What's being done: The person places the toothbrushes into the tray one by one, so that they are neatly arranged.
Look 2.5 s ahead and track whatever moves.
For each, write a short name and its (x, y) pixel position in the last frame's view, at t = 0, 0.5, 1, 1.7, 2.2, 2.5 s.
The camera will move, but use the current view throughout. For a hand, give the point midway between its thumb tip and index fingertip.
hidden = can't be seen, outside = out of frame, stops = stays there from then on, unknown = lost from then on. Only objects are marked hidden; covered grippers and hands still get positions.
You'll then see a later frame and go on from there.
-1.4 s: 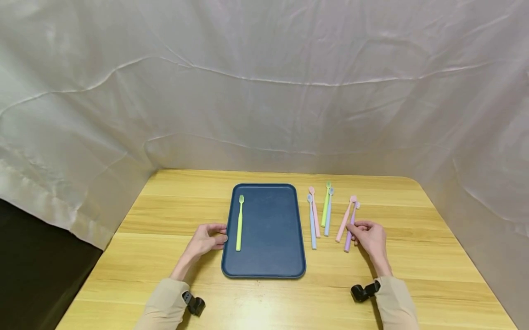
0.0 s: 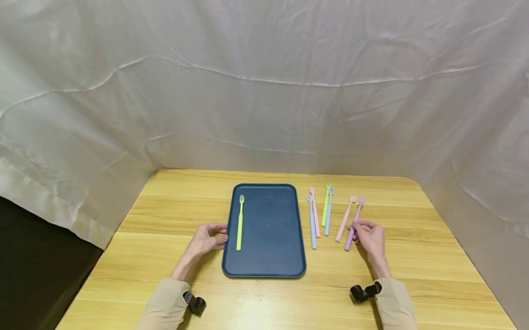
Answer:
purple toothbrush: (355, 225) (352, 223) (349, 217) (327, 219) (310, 219) (301, 218)
right hand: (355, 222) (350, 223) (347, 217) (324, 220) (310, 221) (300, 221)

